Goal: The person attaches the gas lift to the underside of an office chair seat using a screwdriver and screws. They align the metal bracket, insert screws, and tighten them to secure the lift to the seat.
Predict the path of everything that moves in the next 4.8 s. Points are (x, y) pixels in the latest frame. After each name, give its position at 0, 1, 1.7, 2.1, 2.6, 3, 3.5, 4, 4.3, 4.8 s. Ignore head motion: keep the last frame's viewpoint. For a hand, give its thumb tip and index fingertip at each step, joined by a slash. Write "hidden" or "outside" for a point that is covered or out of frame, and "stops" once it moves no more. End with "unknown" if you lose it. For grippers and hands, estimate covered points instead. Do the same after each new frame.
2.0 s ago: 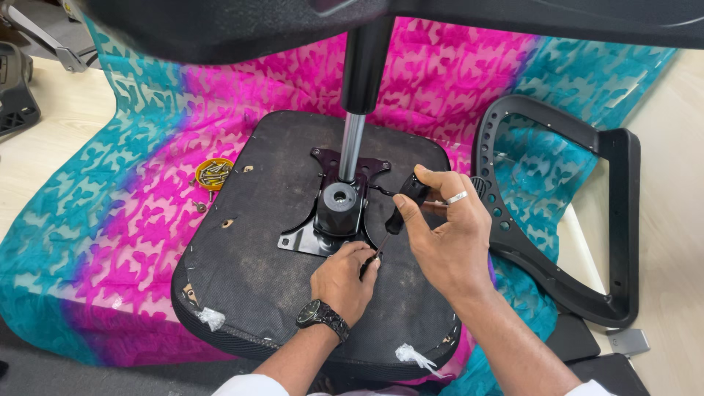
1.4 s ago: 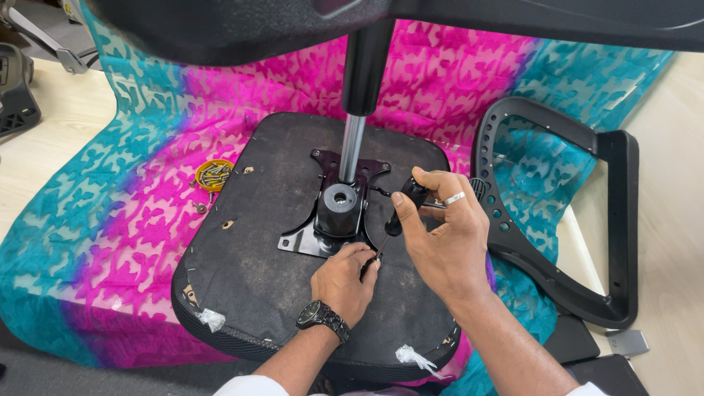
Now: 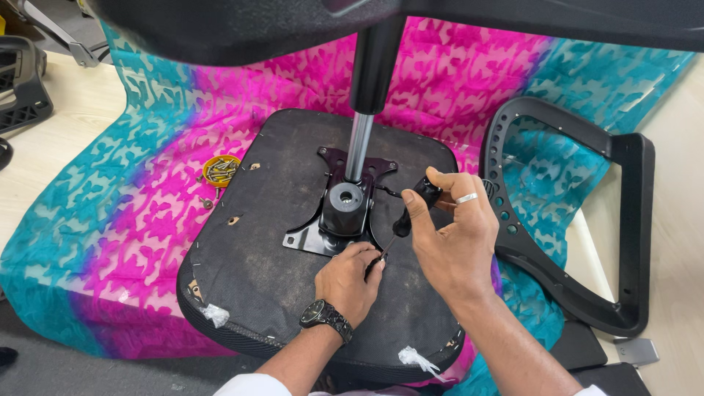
black-handled screwdriver: (415, 208) (400, 204) (403, 204) (405, 204) (407, 204) (407, 204) (410, 208) (412, 208) (409, 209) (401, 210)
right hand: (408, 193)/(428, 176) (395, 191)/(407, 164) (391, 189)/(416, 174) (394, 189)/(417, 174) (402, 185)/(421, 171) (398, 187)/(419, 175) (407, 194)/(427, 172) (408, 198)/(426, 173) (403, 203)/(423, 173) (393, 202)/(408, 175)

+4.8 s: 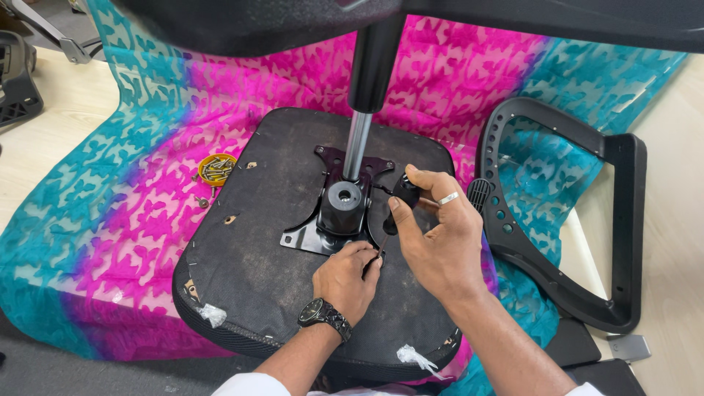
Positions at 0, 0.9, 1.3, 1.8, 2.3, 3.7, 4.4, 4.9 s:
right hand: (392, 199)/(406, 172) (394, 198)/(411, 175) (399, 197)/(416, 174) (394, 200)/(413, 174) (401, 198)/(422, 173) (406, 198)/(426, 169) (395, 202)/(415, 175) (398, 201)/(419, 175)

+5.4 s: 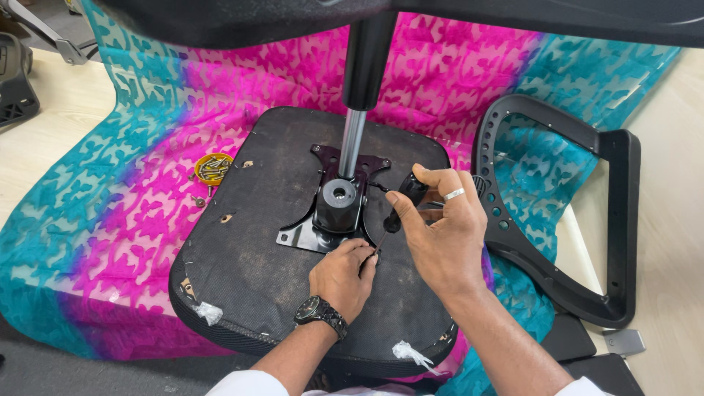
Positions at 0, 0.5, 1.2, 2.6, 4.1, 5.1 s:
right hand: (392, 197)/(415, 172) (392, 197)/(414, 171) (395, 194)/(411, 167) (381, 197)/(398, 170) (394, 195)/(411, 169) (384, 190)/(407, 169)

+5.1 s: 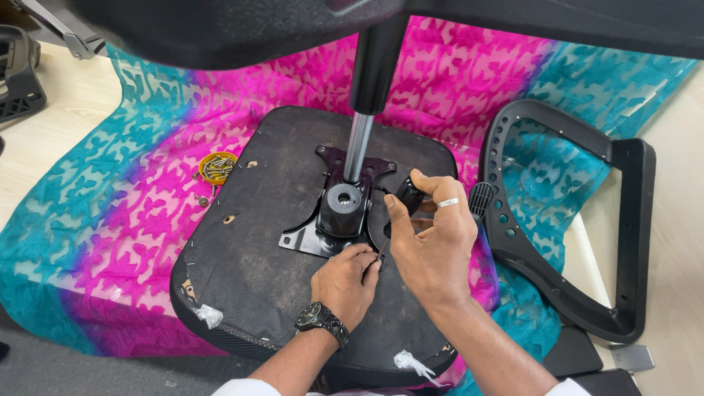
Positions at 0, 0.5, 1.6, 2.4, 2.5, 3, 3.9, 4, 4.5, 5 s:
right hand: (389, 198)/(414, 178) (396, 199)/(417, 174) (386, 202)/(408, 178) (386, 197)/(410, 175) (389, 197)/(414, 175) (391, 209)/(410, 181) (387, 204)/(406, 181) (385, 205)/(406, 183) (389, 218)/(415, 190) (386, 226)/(413, 181)

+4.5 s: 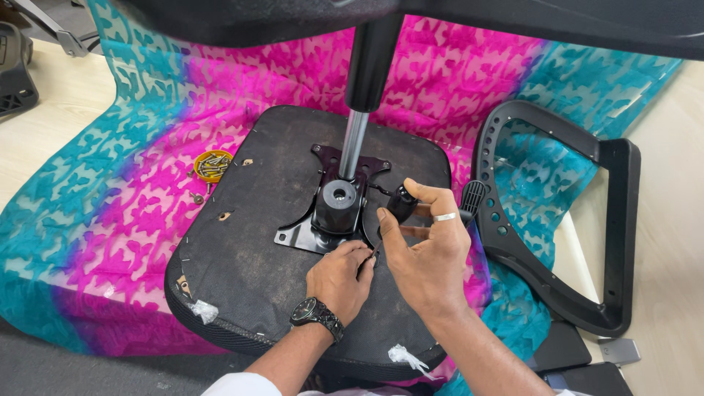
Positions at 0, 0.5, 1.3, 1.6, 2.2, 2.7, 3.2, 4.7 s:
black-handled screwdriver: (396, 213) (392, 211) (406, 205) (405, 203) (406, 202) (392, 199) (396, 199) (401, 197)
right hand: (382, 211)/(406, 184) (379, 219)/(405, 175) (394, 211)/(423, 164) (393, 210)/(422, 161) (394, 210)/(422, 161) (382, 207)/(403, 159) (383, 203)/(412, 162) (390, 211)/(426, 157)

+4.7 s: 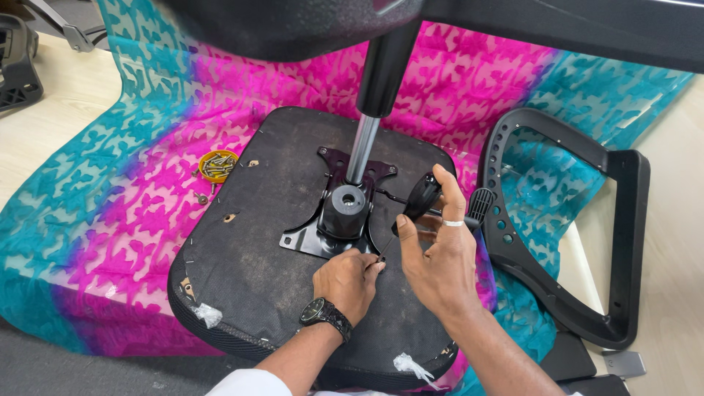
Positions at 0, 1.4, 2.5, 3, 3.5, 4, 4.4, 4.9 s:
right hand: (401, 220)/(440, 168) (403, 213)/(444, 159) (402, 217)/(436, 164) (412, 213)/(454, 161) (416, 198)/(443, 162) (416, 191)/(441, 158) (413, 193)/(439, 155) (413, 195)/(439, 153)

